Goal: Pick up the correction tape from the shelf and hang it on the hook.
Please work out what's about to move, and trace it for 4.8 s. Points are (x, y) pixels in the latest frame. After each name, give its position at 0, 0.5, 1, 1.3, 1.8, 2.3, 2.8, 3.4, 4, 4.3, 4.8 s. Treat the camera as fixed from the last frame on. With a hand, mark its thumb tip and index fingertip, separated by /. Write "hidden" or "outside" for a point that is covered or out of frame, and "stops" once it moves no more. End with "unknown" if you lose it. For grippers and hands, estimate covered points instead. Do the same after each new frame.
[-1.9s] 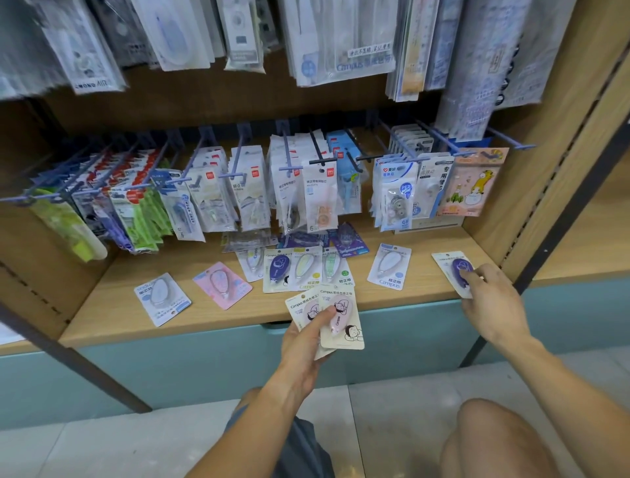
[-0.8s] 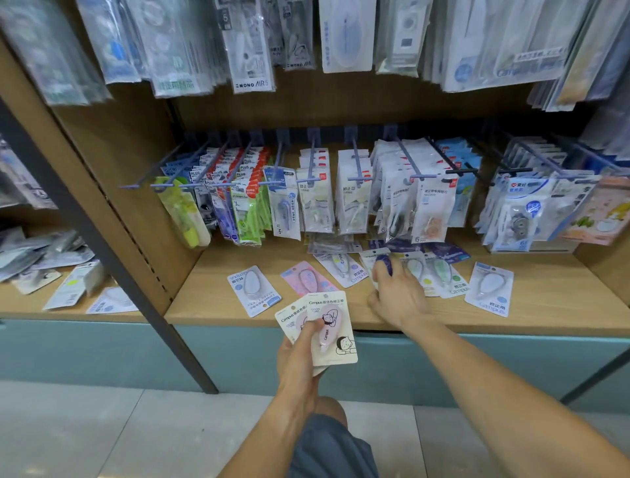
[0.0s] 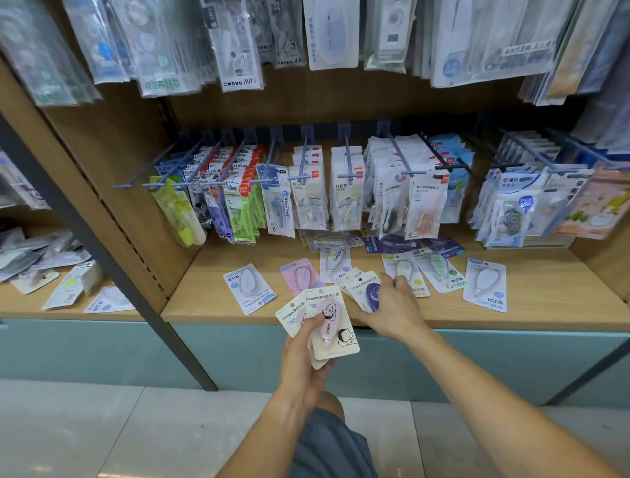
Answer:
pink correction tape on cream cartoon card: (331, 323) (327, 327) (336, 323) (361, 321) (604, 82) hidden hidden hidden hidden hidden hidden
pink correction tape on cream cartoon card: (296, 320) (295, 324) (302, 321) (329, 315) (496, 62) hidden hidden hidden hidden hidden hidden
dark purple correction tape on cream card: (369, 294) (359, 286) (368, 292) (440, 309) outside hidden hidden hidden hidden hidden hidden
dark purple correction tape on cream card: (350, 282) (362, 306) (376, 334) (409, 338) outside hidden hidden hidden hidden hidden hidden
left hand: (328, 318)/(322, 310) (329, 325)/(320, 317) (343, 319)/(338, 312) (364, 320)/(362, 308) outside/(562, 108) unknown
right hand: (355, 311)/(382, 277) (344, 308)/(369, 273) (353, 315)/(371, 272) (396, 324)/(422, 301) outside unknown

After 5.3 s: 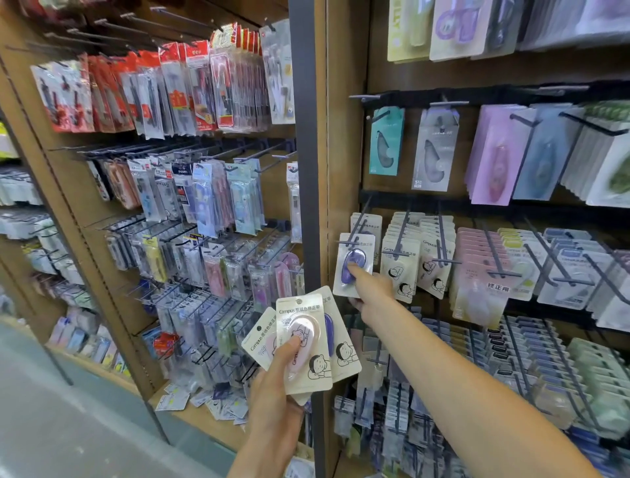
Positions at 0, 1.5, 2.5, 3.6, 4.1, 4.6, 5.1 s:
pink correction tape on cream cartoon card: (303, 343) (306, 364) (442, 374) (442, 281) (465, 267) (465, 267) hidden
pink correction tape on cream cartoon card: (265, 343) (265, 364) (384, 372) (389, 366) (412, 358) (440, 302) (437, 274)
dark purple correction tape on cream card: (354, 264) (364, 235) hidden hidden hidden hidden hidden
dark purple correction tape on cream card: (333, 335) (354, 273) (369, 253) stops
left hand: (305, 343)/(306, 330) (310, 364)/(306, 349) (401, 377)/(410, 372) (397, 375)/(401, 362) (417, 365)/(390, 337) (441, 313)/(431, 279) (441, 289)/(428, 260)
right hand: (349, 265)/(355, 271) (359, 273)/(361, 273) (426, 377)/(424, 367) (425, 284)/(432, 291) (431, 345)/(430, 343) (451, 310)/(454, 299) (441, 279)/(454, 285)

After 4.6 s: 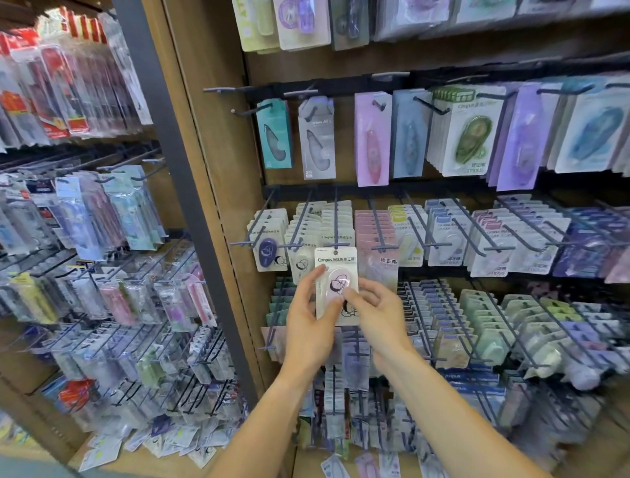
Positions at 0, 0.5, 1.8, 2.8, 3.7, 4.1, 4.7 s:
pink correction tape on cream cartoon card: (337, 285) (337, 258) hidden hidden hidden hidden hidden
correction tape in pink pack: (366, 469) (366, 469) (366, 469) (366, 469) (366, 469) (366, 469) (347, 471)
correction tape pack with lilac label: hidden hidden (389, 462) (389, 462) (389, 462) (385, 463) (370, 473)
correction tape pack with lilac label: hidden hidden hidden hidden (388, 448) (388, 448) (372, 453)
correction tape pack with yellow label: hidden hidden outside (433, 474) outside outside outside
green correction tape pack: hidden hidden (456, 476) (456, 476) (467, 474) outside outside
left hand: (338, 295)/(325, 265) (340, 272)/(327, 246) outside outside outside/(422, 474) outside/(388, 474) outside
right hand: (347, 290)/(350, 279) (340, 262)/(355, 265) outside outside outside outside (388, 469)/(381, 450)

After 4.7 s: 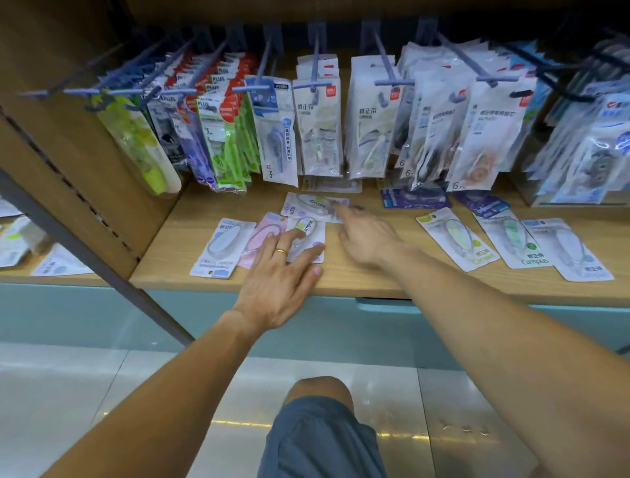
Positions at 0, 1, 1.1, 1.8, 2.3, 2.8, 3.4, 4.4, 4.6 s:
pale blue correction tape pack: (223, 247) (179, 250) stops
correction tape in pink pack: (262, 239) (223, 237) stops
correction tape pack with lilac label: (307, 238) (259, 221) (259, 225) (259, 225) (259, 225) (264, 228) (288, 251) (286, 235) (291, 231)
correction tape pack with lilac label: (314, 207) (330, 256) (337, 262) (382, 236) (377, 237) (396, 256) (408, 252) (316, 237) (322, 234)
correction tape pack with yellow label: (332, 184) (321, 219) (328, 222) (323, 248) (331, 235) (345, 233) stops
left hand: (315, 265)/(315, 247) (286, 255)/(279, 229) (313, 266)/(311, 235) (326, 263)/(315, 238) (333, 253)/(328, 229) (306, 263)/(277, 250) (291, 275)/(269, 254) (323, 240)/(312, 238) (326, 239)/(310, 231)
right hand: (343, 228)/(333, 204) (336, 242)/(331, 229) (344, 248)/(336, 232) (394, 255)/(389, 236) (385, 276)/(389, 263) (407, 307)/(411, 289) (437, 290)/(433, 283) (340, 278)/(331, 261) (369, 216)/(374, 198)

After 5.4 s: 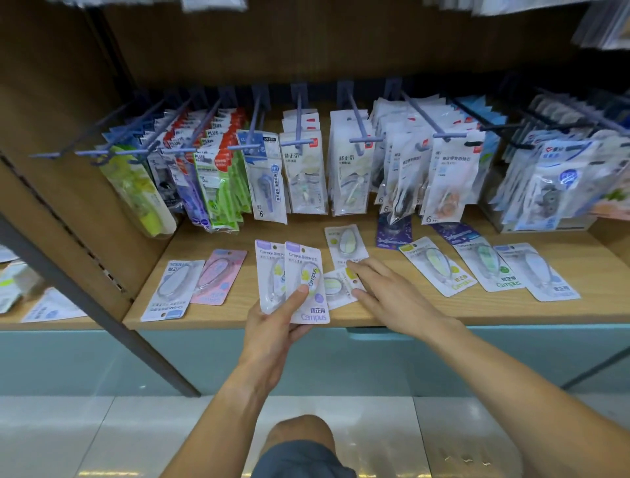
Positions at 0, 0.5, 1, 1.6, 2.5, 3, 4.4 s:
correction tape pack with lilac label: (272, 277) (243, 290) (241, 292) (240, 294) (216, 304) (219, 306) (213, 322)
correction tape pack with lilac label: (306, 283) (282, 292) (279, 290) (290, 296) (264, 303) (269, 304) (263, 321)
correction tape pack with yellow label: (438, 266) (438, 266) (438, 266) (414, 280) (378, 277) (402, 278) (402, 278)
correction tape pack with yellow label: (338, 287) (323, 287) (312, 275) (309, 277) (309, 277) (309, 277) (308, 306)
correction tape pack with yellow label: (346, 244) (346, 244) (346, 244) (346, 244) (346, 244) (349, 248) (321, 291)
left hand: (307, 289)/(303, 278) (281, 297)/(274, 283) (278, 293)/(268, 281) (287, 300)/(270, 290) (260, 309)/(245, 303) (263, 312)/(253, 307) (256, 329)/(241, 321)
right hand: (355, 289)/(351, 261) (351, 292)/(339, 281) (312, 307)/(311, 272) (419, 309)/(424, 281) (373, 287)/(391, 284) (374, 255)/(345, 231) (309, 287)/(318, 282)

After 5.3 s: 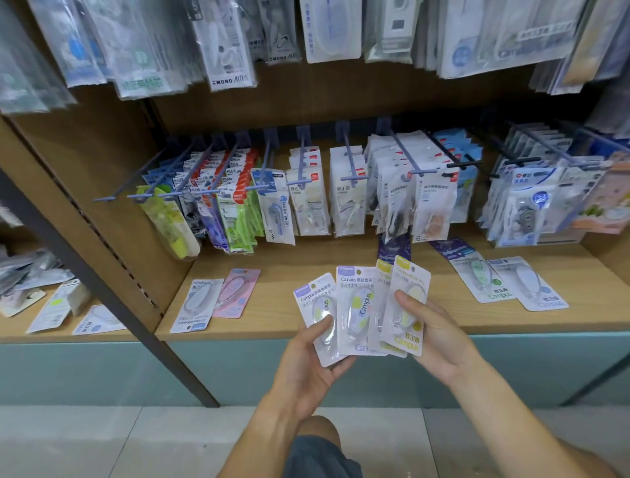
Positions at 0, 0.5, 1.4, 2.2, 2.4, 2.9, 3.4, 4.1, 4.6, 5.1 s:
correction tape pack with lilac label: (321, 316) (343, 303) (343, 308) hidden hidden hidden hidden hidden hidden hidden
correction tape pack with yellow label: (400, 292) (400, 292) (426, 320) hidden hidden hidden hidden hidden hidden hidden
correction tape pack with yellow label: (384, 307) (365, 302) (356, 312) hidden hidden hidden hidden hidden hidden hidden
correction tape pack with yellow label: (407, 305) (386, 309) (385, 315) hidden hidden hidden hidden hidden hidden hidden
left hand: (338, 320)/(341, 306) (398, 327)/(378, 303) (410, 342)/(391, 320) unknown
right hand: (394, 298)/(380, 288) (378, 292)/(368, 286) (415, 315)/(401, 309) unknown

